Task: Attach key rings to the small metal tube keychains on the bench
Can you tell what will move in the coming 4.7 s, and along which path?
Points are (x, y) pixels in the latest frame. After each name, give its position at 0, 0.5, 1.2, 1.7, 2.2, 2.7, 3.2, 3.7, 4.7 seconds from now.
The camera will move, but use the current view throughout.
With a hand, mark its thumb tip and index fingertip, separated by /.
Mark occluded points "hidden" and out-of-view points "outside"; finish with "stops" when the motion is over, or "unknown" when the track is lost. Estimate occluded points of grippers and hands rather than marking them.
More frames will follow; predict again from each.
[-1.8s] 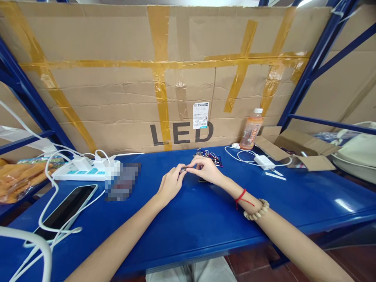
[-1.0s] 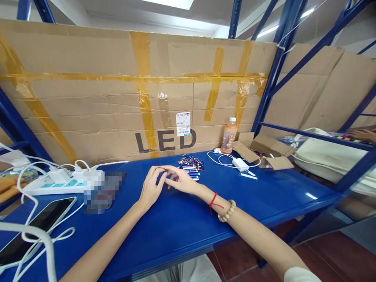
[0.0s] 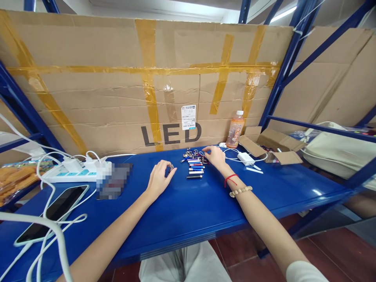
purple metal tube keychain: (169, 167) (172, 171) (171, 175) (171, 173) (168, 169) (163, 167) (163, 168) (164, 170) (170, 166)
key ring with purple cap: hidden hidden hidden (205, 156) (203, 160) (175, 165) (171, 167) (171, 165) (173, 163)
left hand: (175, 168)/(172, 169) (177, 171)/(172, 172) (177, 171)/(170, 179) (177, 170)/(171, 176) (173, 167)/(169, 173) (171, 166)/(166, 168) (167, 166)/(166, 170) (170, 168)/(167, 172) (171, 167)/(174, 174)
right hand: (207, 153)/(203, 151) (208, 157)/(204, 157) (201, 156)/(199, 156) (207, 157)/(206, 157) (206, 162)/(205, 163) (178, 168)/(176, 168) (173, 173)/(169, 169) (173, 170)/(171, 169) (176, 163)/(170, 158)

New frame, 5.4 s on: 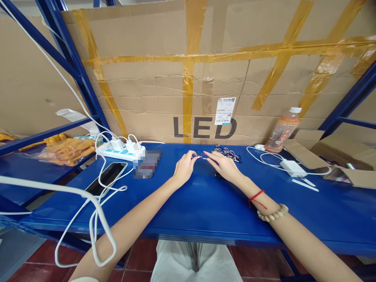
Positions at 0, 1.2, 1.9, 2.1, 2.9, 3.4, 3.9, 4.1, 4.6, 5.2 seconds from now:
purple metal tube keychain: (198, 157) (188, 155) (189, 154) (189, 154) (189, 154) (189, 154) (189, 154) (183, 154) stops
key ring with purple cap: (204, 156) (196, 154) stops
blue metal tube keychain: hidden hidden hidden hidden (220, 160) (208, 162) (208, 167) (206, 167) (197, 160) (197, 161)
left hand: (197, 157)/(197, 157) (191, 163)/(186, 157) (193, 160)/(193, 156) (193, 160)/(194, 159) (193, 161)/(194, 160) (193, 161)/(195, 160) (192, 161)/(196, 161) (194, 163)/(199, 161) (200, 162)/(199, 163) (199, 163)/(199, 162)
right hand: (208, 158)/(203, 152) (212, 160)/(206, 158) (218, 173)/(222, 172) (220, 179)/(222, 177) (214, 163)/(212, 153) (207, 169)/(202, 158) (210, 167)/(202, 166) (208, 167)/(203, 168) (212, 157)/(209, 155) (215, 159)/(215, 152)

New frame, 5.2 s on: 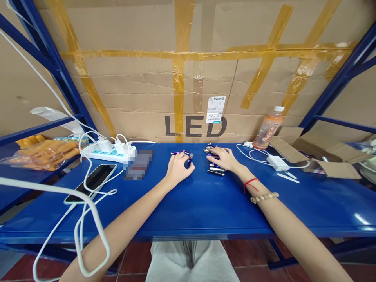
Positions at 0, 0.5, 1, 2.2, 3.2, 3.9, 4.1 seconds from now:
right hand: (207, 157)/(207, 150) (208, 155)/(209, 154) (199, 155)/(199, 151) (200, 154)/(195, 149) (202, 157)/(204, 154) (202, 161)/(200, 163) (200, 156)/(198, 158)

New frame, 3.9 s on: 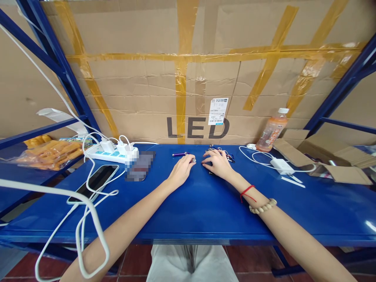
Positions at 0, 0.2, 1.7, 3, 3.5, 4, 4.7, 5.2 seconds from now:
right hand: (203, 163)/(202, 165) (202, 158)/(199, 160) (207, 157)/(209, 151) (205, 159)/(205, 153) (204, 161)/(203, 158) (204, 164)/(200, 157) (195, 162)/(194, 155) (198, 160)/(193, 154)

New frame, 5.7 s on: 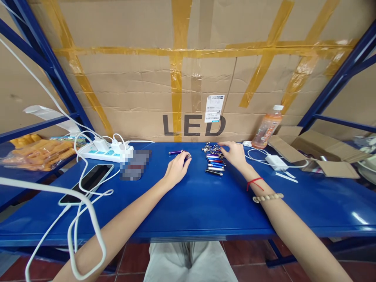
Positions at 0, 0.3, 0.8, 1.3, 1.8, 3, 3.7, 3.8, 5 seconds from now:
blue metal tube keychain: (188, 157) (188, 157) (188, 158) (188, 158) (188, 158) (192, 159) stops
key ring with blue cap: hidden hidden hidden (218, 149) (219, 149) (196, 158) (197, 162) stops
left hand: (190, 158)/(191, 157) (190, 159)/(191, 158) (190, 159)/(192, 158) (190, 159)/(191, 158) (190, 158)/(192, 158) (193, 161)/(197, 158) (193, 165)/(196, 165) (194, 166)/(195, 166) (194, 163)/(196, 160)
right hand: (222, 147)/(217, 145) (223, 149)/(218, 148) (215, 151)/(213, 150) (221, 151)/(218, 148) (220, 149)/(220, 144) (197, 160)/(195, 157) (196, 165)/(198, 166) (196, 166)/(199, 167) (194, 163)/(200, 165)

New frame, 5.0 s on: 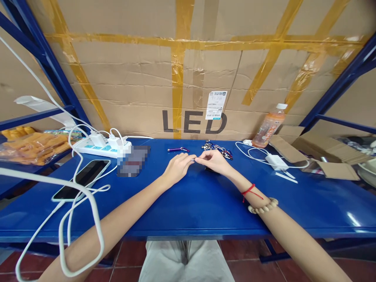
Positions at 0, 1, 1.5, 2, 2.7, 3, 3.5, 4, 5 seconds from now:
left hand: (194, 160)/(196, 157) (195, 164)/(198, 165) (193, 163)/(195, 163) (194, 162)/(195, 160) (193, 160)/(196, 159) (194, 163)/(198, 163) (195, 163)/(196, 161) (193, 160)/(196, 158) (194, 164)/(191, 166)

